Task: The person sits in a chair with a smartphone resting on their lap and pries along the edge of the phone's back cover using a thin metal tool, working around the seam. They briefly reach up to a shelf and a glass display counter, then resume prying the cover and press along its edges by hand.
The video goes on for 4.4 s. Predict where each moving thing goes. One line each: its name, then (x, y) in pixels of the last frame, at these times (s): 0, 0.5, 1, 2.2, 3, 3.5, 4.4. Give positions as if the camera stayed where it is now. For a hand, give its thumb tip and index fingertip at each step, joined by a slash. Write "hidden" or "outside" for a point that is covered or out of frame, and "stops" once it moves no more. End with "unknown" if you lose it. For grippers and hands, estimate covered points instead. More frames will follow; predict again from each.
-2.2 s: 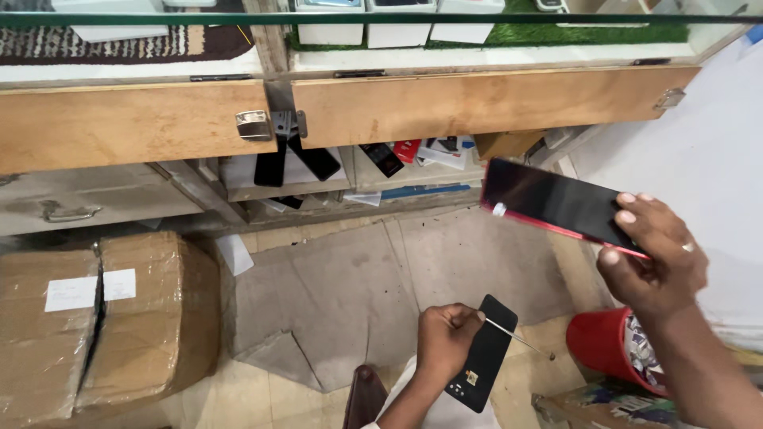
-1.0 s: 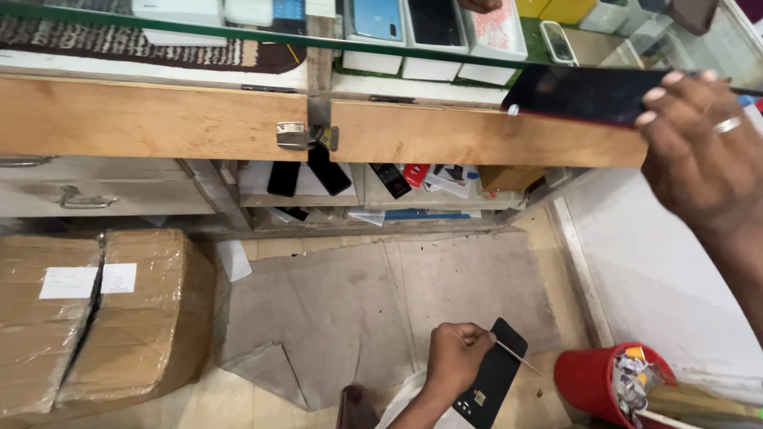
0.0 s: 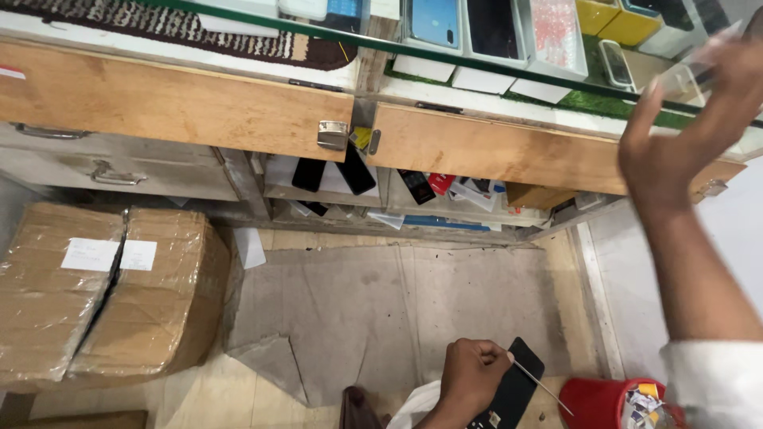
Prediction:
black phone back cover: (508, 390) (509, 412) (522, 424) outside outside outside outside
metal tweezers: (540, 386) (532, 405) (543, 407) outside outside outside outside
hinged wooden counter flap: (546, 153) (551, 159) (588, 141) (608, 214) stops
left hand: (510, 356)/(507, 364) (513, 372)/(508, 372) (529, 381)/(523, 382) outside outside outside outside
right hand: (656, 109)/(690, 76) (558, 177)/(512, 183) (652, 155)/(573, 151) outside outside outside outside

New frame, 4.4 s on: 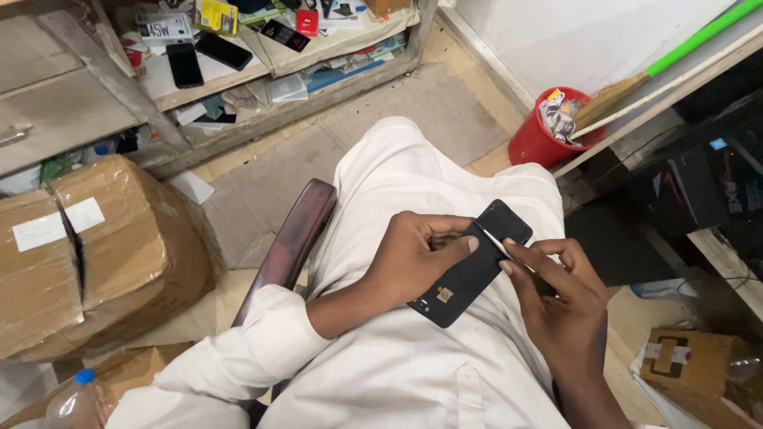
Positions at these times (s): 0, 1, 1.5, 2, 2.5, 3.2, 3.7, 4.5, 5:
black phone back cover: (471, 265) (466, 264) (408, 266) (399, 251) stops
metal tweezers: (503, 250) (525, 254) (495, 264) (495, 267) (484, 254) (493, 274) (510, 270) (427, 209) (464, 233)
left hand: (473, 241)/(486, 234) (467, 240)/(474, 227) (418, 238)/(424, 226) (414, 232)/(418, 215) (477, 271)/(489, 258) (497, 261)/(505, 289) (509, 264)/(518, 286) (425, 203)/(455, 215) (455, 221)/(469, 249)
right hand: (503, 265)/(508, 240) (521, 262)/(524, 251) (501, 257)/(493, 247) (494, 256)/(492, 245) (498, 265)/(497, 253) outside unknown

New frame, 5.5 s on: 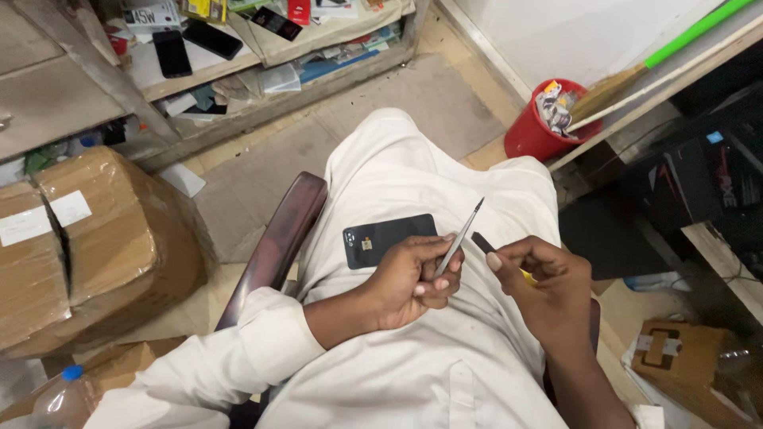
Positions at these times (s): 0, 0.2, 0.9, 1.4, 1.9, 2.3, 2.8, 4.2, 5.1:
metal tweezers: (459, 240) (459, 242) (459, 244) (458, 244) (471, 262) (472, 249) (481, 259) (467, 254) (473, 259)
yellow-handled blade tool: (501, 256) (496, 258) (496, 263) (497, 262) (494, 261) (500, 258) (515, 261) (524, 280) hidden
left hand: (448, 238)/(451, 266) (451, 240)/(451, 267) (450, 237)/(453, 269) (449, 235)/(451, 268) (463, 249)/(464, 281) (484, 271)/(463, 259) (481, 266)/(462, 272) (466, 263)/(460, 302) (473, 267)/(446, 301)
right hand: (492, 260)/(495, 260) (487, 261)/(488, 264) (486, 264)/(488, 267) (486, 263)/(488, 267) (483, 263)/(482, 264) (483, 252)/(478, 256) (504, 261)/(498, 261) (505, 257)/(508, 247) (495, 250)/(491, 257)

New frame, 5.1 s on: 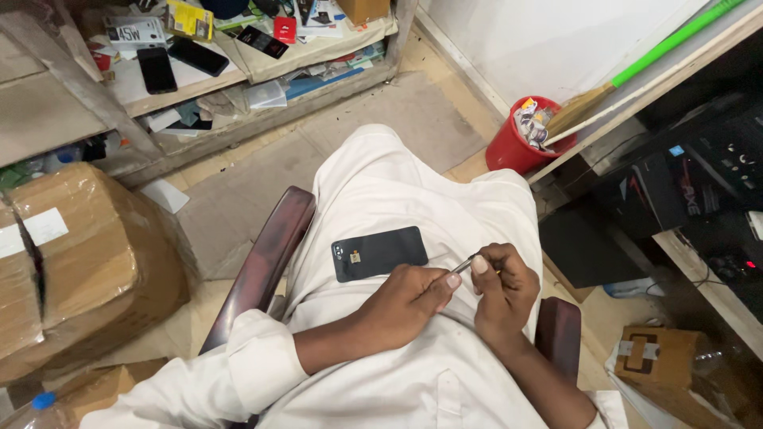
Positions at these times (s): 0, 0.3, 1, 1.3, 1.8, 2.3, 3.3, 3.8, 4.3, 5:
metal tweezers: (459, 268) (458, 269) (448, 278) (451, 261) (468, 282) (459, 269) (466, 281) (466, 280) (456, 272) (464, 276)
yellow-handled blade tool: hidden hidden hidden (518, 270) (524, 289) (583, 256) (529, 275) (527, 278) (514, 276) (527, 270)
left hand: (459, 275)/(433, 309) (458, 272)/(428, 305) (451, 270)/(410, 300) (452, 269)/(422, 305) (465, 287)/(425, 320) (456, 279)/(421, 311) (464, 288)/(424, 320) (461, 287)/(421, 319) (456, 275)/(417, 304) (460, 285)/(422, 321)
right hand: (479, 259)/(476, 266) (481, 258)/(479, 264) (515, 235)/(511, 245) (480, 261)/(474, 257) (494, 269)/(490, 276) (558, 229)/(556, 234) (484, 270)/(487, 275) (489, 271)/(486, 276) (481, 263)/(480, 264) (486, 265)/(483, 268)

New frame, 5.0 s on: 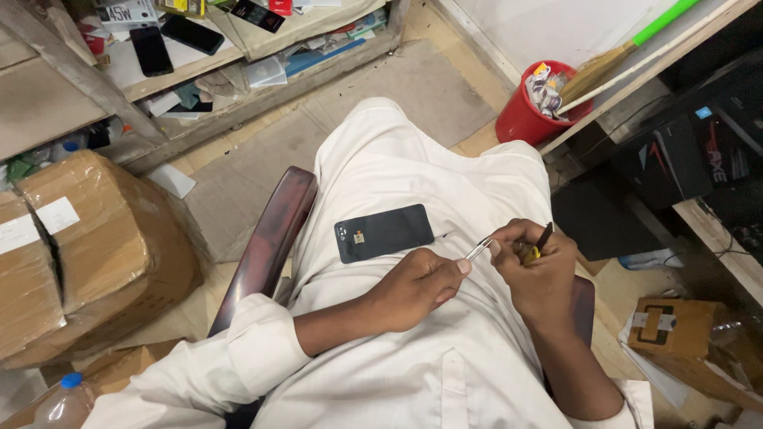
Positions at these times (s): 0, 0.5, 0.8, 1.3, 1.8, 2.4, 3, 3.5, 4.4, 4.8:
metal tweezers: (471, 255) (463, 242) (465, 241) (469, 249) (471, 247) (468, 247) (469, 249) (467, 245) (469, 249) (444, 254)
yellow-handled blade tool: (538, 247) (557, 234) (541, 255) (531, 256) (528, 252) (525, 256) (524, 254) (567, 244) (615, 235) (588, 236)
left hand: (468, 264)/(429, 301) (460, 253)/(467, 287) (460, 249)/(479, 271) (461, 257)/(460, 282) (462, 256)/(469, 268) (458, 256)/(471, 254) (459, 263)/(462, 271) (457, 258)/(466, 266) (459, 261)/(465, 274) (450, 260)/(456, 267)
right hand: (494, 242)/(492, 245) (526, 218)/(532, 209) (496, 238)/(496, 230) (482, 244)/(477, 243) (486, 242)/(483, 244) (487, 237)/(478, 236) (494, 236)/(497, 240) (515, 221)/(523, 213) (579, 207)/(574, 234) (592, 206)/(569, 210)

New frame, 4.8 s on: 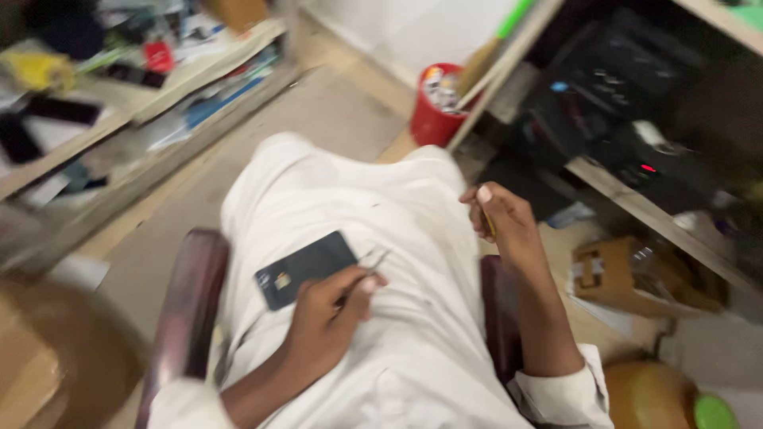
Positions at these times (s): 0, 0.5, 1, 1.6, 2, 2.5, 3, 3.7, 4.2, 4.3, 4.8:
black phone back cover: (305, 269) (305, 269) (305, 269) (305, 269) (319, 264) (324, 244) (367, 276) (369, 287) (371, 291) stops
metal tweezers: (361, 278) (352, 274) (374, 256) (363, 240) (399, 208) (392, 213) (385, 250) (380, 255) stops
yellow-handled blade tool: (489, 222) outside hidden hidden hidden hidden hidden hidden hidden hidden hidden
left hand: (368, 283)/(377, 287) (357, 282)/(367, 287) (382, 258)/(387, 248) (350, 233)/(351, 226) (327, 252)/(317, 234) (330, 226)/(326, 228) (366, 260)/(372, 245) (371, 268)/(380, 252) (372, 269)/(379, 262) (372, 269)/(378, 264) (373, 265)/(373, 269)
right hand: (484, 195)/(468, 202) outside unknown

